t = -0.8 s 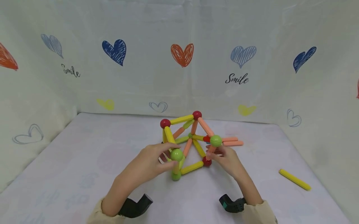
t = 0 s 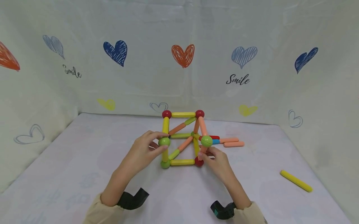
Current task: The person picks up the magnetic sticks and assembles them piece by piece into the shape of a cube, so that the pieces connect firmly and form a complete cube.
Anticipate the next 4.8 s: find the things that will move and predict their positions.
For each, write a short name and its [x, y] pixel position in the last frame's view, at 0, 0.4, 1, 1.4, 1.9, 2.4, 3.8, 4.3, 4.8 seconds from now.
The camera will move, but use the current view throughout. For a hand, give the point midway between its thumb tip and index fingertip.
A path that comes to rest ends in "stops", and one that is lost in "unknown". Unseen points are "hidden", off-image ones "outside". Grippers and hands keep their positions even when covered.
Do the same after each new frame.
long peach magnetic stick: [234, 144] [234, 144] [234, 145] [232, 148] [228, 134] [207, 128] [184, 142] stops
right hand: [198, 154] [219, 150] [237, 146] [237, 150] [232, 140] [210, 134] [188, 144] [208, 141] [259, 152]

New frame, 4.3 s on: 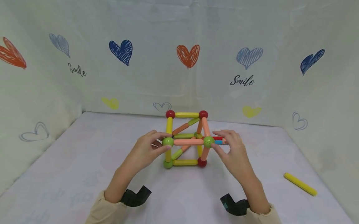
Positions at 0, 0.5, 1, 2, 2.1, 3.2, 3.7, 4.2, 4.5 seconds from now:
long yellow magnetic stick: [300, 184] [300, 184] [300, 184] hidden hidden [205, 164] [183, 160] [182, 157] [182, 156]
right hand: [212, 142] [263, 154] [291, 172] unknown

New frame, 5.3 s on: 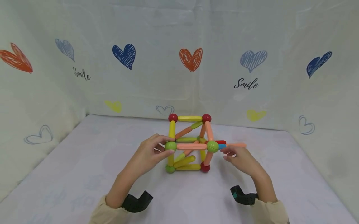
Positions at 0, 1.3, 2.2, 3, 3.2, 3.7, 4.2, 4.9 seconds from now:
short blue magnetic stick: [222, 147] [221, 148] [207, 160] [202, 157] [203, 163] [204, 166] [206, 168] [198, 158]
right hand: [220, 157] [217, 150] [203, 162] [199, 160] [201, 162] [206, 163] [207, 164] [202, 157]

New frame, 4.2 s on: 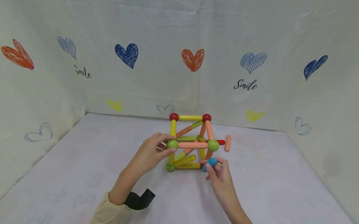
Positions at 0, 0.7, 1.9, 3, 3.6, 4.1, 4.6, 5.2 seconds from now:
magnetic stick cube frame: [191, 142] [191, 142] [192, 144] [197, 151] stops
short blue magnetic stick: [210, 164] [203, 155] [209, 159] stops
long peach magnetic stick: [228, 143] [228, 143] [228, 143] [228, 143] [228, 140] [233, 140] [231, 127] [195, 139]
left hand: [174, 147] [175, 147] [175, 149] [179, 157] [178, 157] [179, 154] [182, 150] [181, 147]
right hand: [207, 162] [202, 155] [209, 156] [229, 154] [228, 151] [239, 142] [243, 126] [201, 134]

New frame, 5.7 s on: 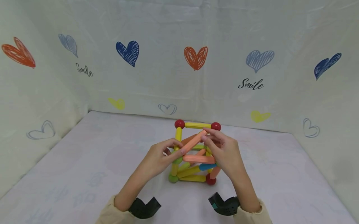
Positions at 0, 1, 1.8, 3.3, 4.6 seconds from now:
short red magnetic stick: [224, 143] [224, 143] [224, 143] [209, 131] hidden
right hand: [203, 134] [227, 138] [221, 144] [207, 133] unknown

